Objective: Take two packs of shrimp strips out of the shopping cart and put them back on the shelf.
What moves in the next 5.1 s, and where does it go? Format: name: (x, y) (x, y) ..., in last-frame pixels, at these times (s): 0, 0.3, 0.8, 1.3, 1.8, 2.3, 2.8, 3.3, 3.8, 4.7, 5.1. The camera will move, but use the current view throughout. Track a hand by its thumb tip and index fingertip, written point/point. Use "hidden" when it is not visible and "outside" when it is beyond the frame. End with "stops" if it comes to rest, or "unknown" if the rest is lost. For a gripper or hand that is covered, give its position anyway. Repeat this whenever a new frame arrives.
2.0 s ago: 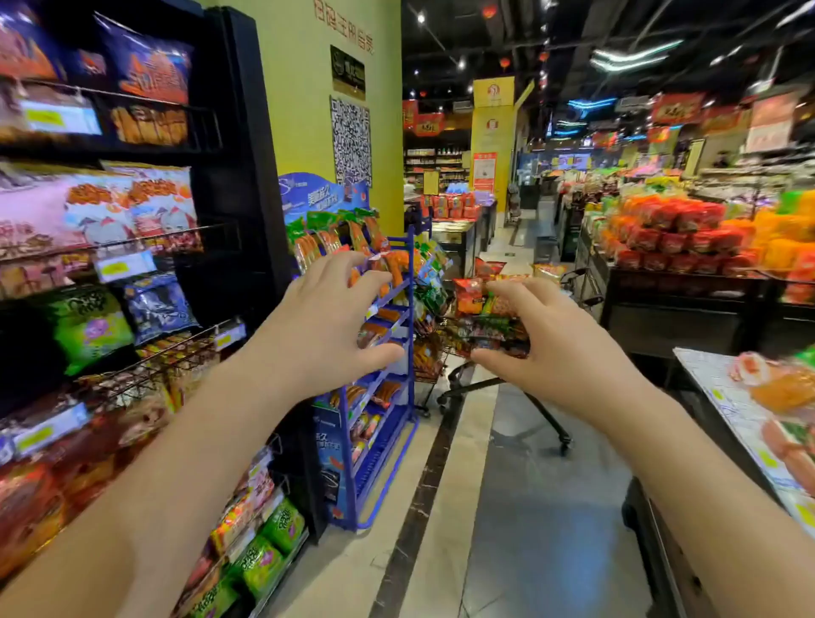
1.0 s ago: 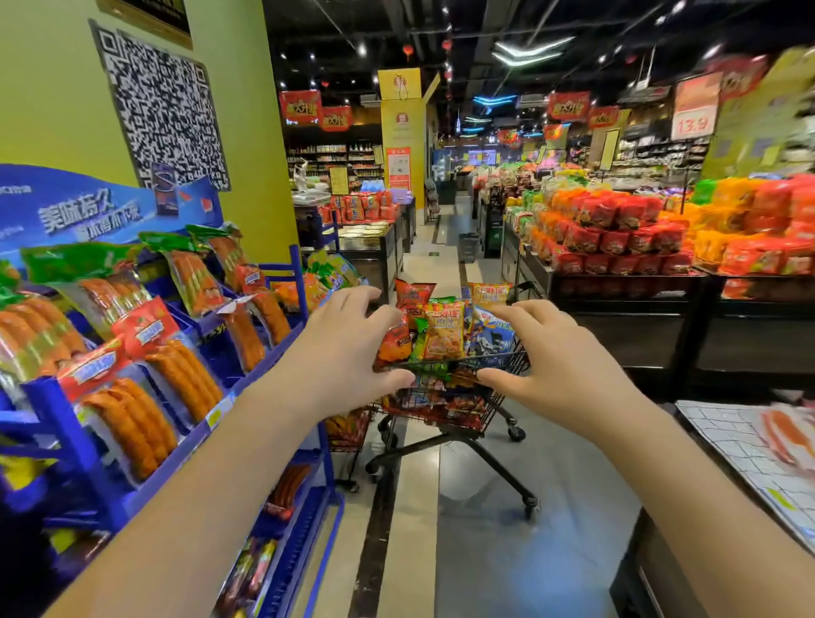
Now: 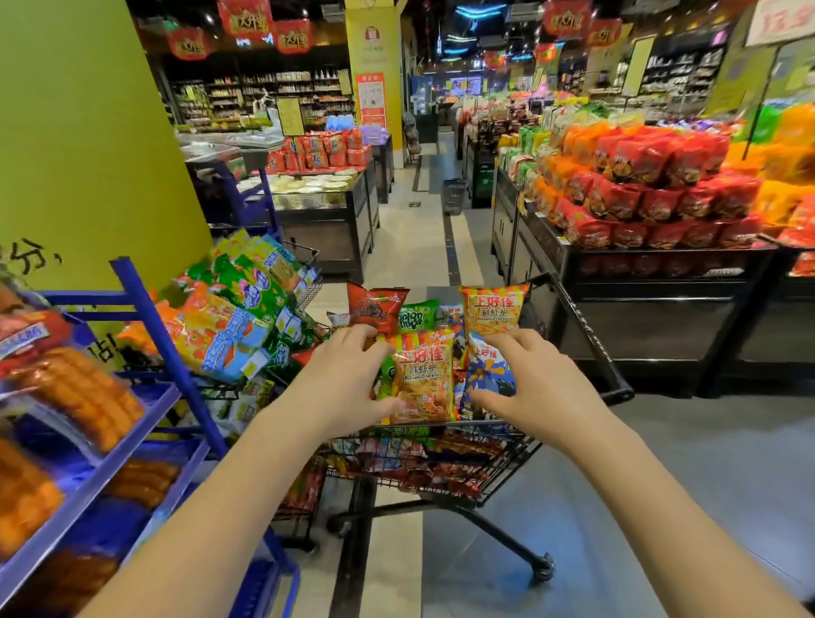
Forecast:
yellow-orange prawn crackers bag: (423, 377) (423, 377) (423, 377) (423, 373) (426, 364) (425, 322) (420, 323) (387, 278) (296, 281) hidden hidden
yellow-orange prawn crackers bag: (493, 315) (493, 315) (493, 315) (493, 315) (493, 315) (495, 318) (489, 311) (470, 252) (384, 253) outside hidden
left hand: (407, 398)/(395, 342) (407, 372)/(397, 327) (405, 374)/(382, 322) (428, 381)/(398, 358) (429, 365)/(412, 350) (426, 320)/(408, 309) (424, 318)/(407, 311) (388, 272)/(374, 264) (300, 269)/(268, 270) unknown
right hand: (466, 390)/(483, 330) (456, 356)/(469, 313) (452, 347)/(463, 319) (458, 349)/(467, 325) (474, 340)/(481, 319) (498, 332)/(518, 319) (486, 327)/(494, 315) (466, 265)/(480, 252) (390, 262)/(394, 249) outside unknown

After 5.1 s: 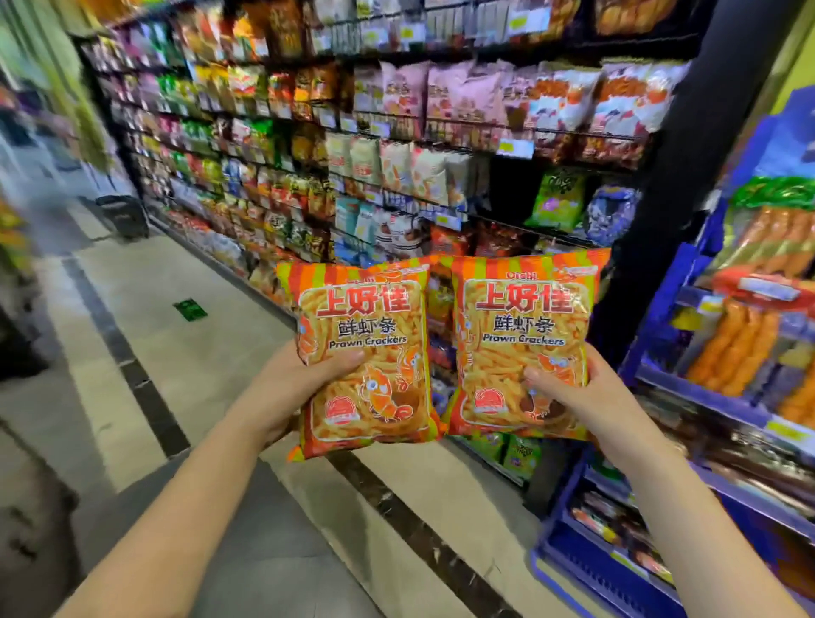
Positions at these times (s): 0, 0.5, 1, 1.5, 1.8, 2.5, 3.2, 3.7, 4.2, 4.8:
yellow-orange prawn crackers bag: (364, 357) (309, 283) (406, 255) (453, 251) (466, 272) (482, 277) (483, 271) (487, 276) stops
yellow-orange prawn crackers bag: (522, 347) (418, 281) (484, 267) (515, 278) (525, 296) (546, 306) (568, 285) (566, 295) (572, 306) (572, 307)
left hand: (365, 360)/(363, 331) (315, 278)/(306, 269) (403, 254)/(406, 248) (448, 246)/(456, 251) (464, 270)/(468, 273) (478, 271)/(487, 273) (478, 269)/(489, 269) (482, 272)/(493, 273) (485, 274)/(495, 275) (485, 278)/(494, 278)
right hand: (526, 374)/(540, 342) (415, 293)/(432, 274) (472, 272)/(495, 267) (497, 279)/(527, 287) (509, 297)/(536, 305) (543, 308)/(550, 313) (567, 288)/(571, 287) (554, 296)/(578, 298) (565, 313)/(589, 309) (566, 318)/(588, 316)

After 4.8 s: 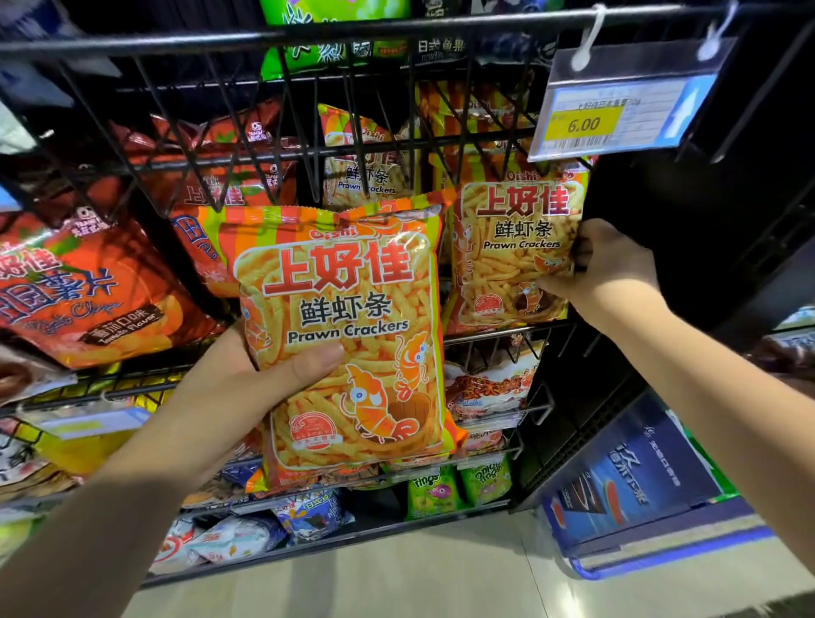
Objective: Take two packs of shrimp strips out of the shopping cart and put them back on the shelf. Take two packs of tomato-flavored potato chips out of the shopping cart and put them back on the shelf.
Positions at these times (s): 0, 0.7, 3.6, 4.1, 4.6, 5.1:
yellow-orange prawn crackers bag: (340, 342) (370, 311) (370, 212) (373, 219) stops
left hand: (344, 359)/(335, 305) (364, 293)/(348, 267) (361, 271)/(297, 240) (355, 318)/(325, 222) unknown
right hand: (530, 279)/(564, 248) (414, 306)/(431, 258) (382, 263)/(429, 243) (429, 312)/(422, 218) unknown

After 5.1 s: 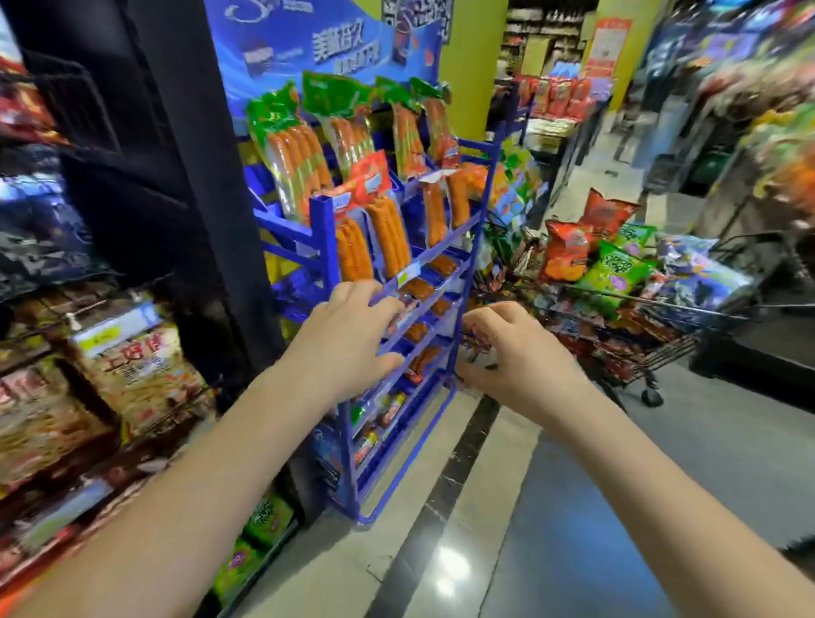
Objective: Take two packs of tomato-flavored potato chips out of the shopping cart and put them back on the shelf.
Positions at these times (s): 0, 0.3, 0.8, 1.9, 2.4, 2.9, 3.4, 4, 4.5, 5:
red tomato potato chips bag: (567, 251) (567, 251) (567, 251) (567, 251) (567, 251) (564, 248) (560, 226) (558, 209) (547, 185) (535, 188)
red tomato potato chips bag: (607, 213) (607, 213) (607, 213) (607, 213) (607, 213) (607, 213) (604, 216) (595, 217) (594, 185) (568, 188)
left hand: (406, 353)/(400, 298) (583, 335)/(580, 288) (683, 289)/(681, 257) (605, 232)/(601, 219) (569, 253)/(547, 250) (575, 249)/(549, 244) (569, 222)/(547, 223) (567, 201)/(545, 206) (554, 178)/(534, 180) (546, 178)/(516, 184)
right hand: (454, 364)/(463, 313) (632, 346)/(644, 308) (739, 299)/(748, 274) (632, 228)/(636, 217) (608, 233)/(608, 225) (605, 235)/(607, 229) (609, 224)/(624, 222) (592, 222)/(607, 217) (596, 183)/(602, 185) (581, 183)/(571, 182)

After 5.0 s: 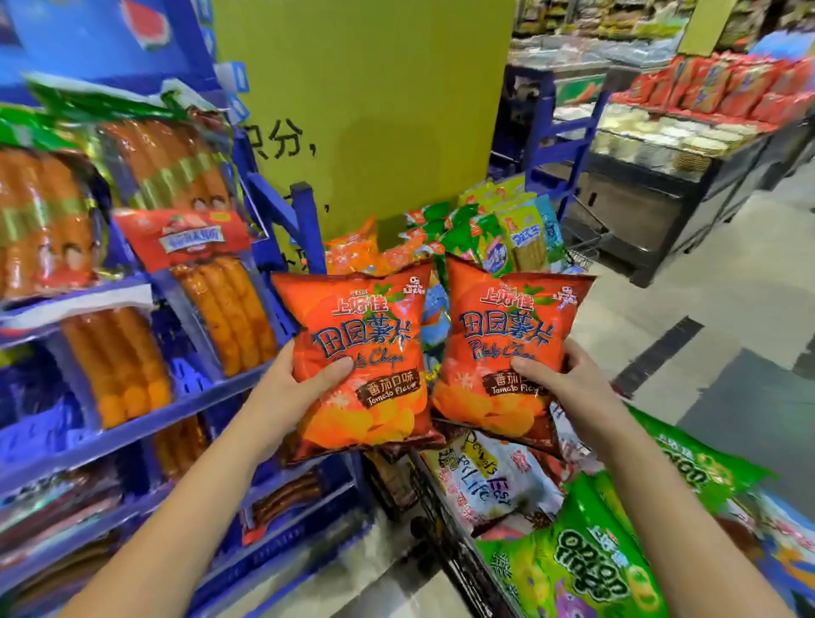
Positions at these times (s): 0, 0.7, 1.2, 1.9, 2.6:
red tomato potato chips bag: (360, 361) outside hidden hidden hidden
red tomato potato chips bag: (504, 353) (71, 590) hidden hidden hidden
left hand: (356, 359)/(336, 331) outside unknown
right hand: (510, 366)/(523, 336) outside/(90, 533) unknown

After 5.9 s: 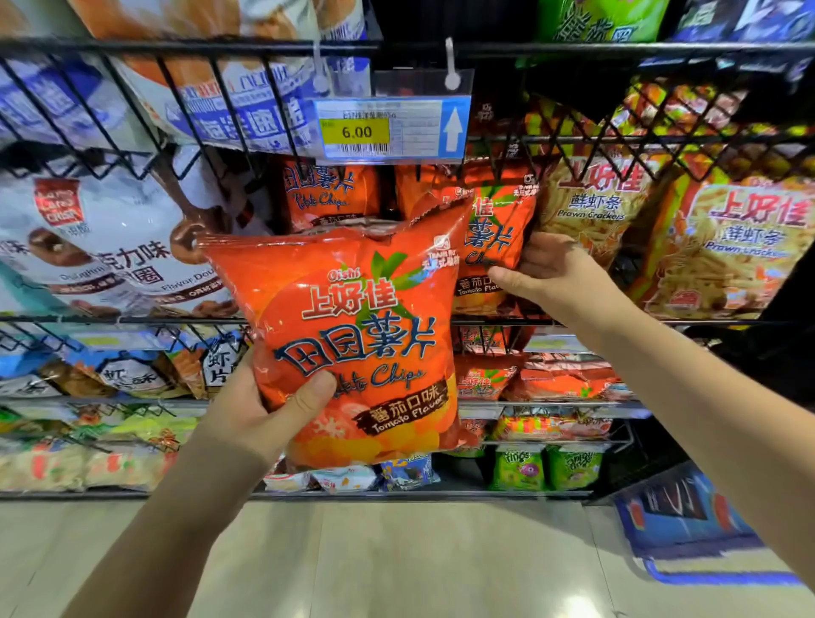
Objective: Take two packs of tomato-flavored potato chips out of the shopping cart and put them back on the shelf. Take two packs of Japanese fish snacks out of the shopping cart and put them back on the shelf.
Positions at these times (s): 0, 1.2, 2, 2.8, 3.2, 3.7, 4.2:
red tomato potato chips bag: (357, 342) (365, 239) (357, 245) (345, 257) stops
left hand: (332, 398)/(316, 339) (314, 308)/(279, 237) (315, 280)/(291, 244) (311, 318)/(283, 294) (413, 338)/(402, 197) unknown
right hand: (490, 276)/(518, 240) (359, 307)/(390, 248) (357, 294)/(394, 257) (364, 325)/(402, 290) (497, 378)/(500, 245) unknown

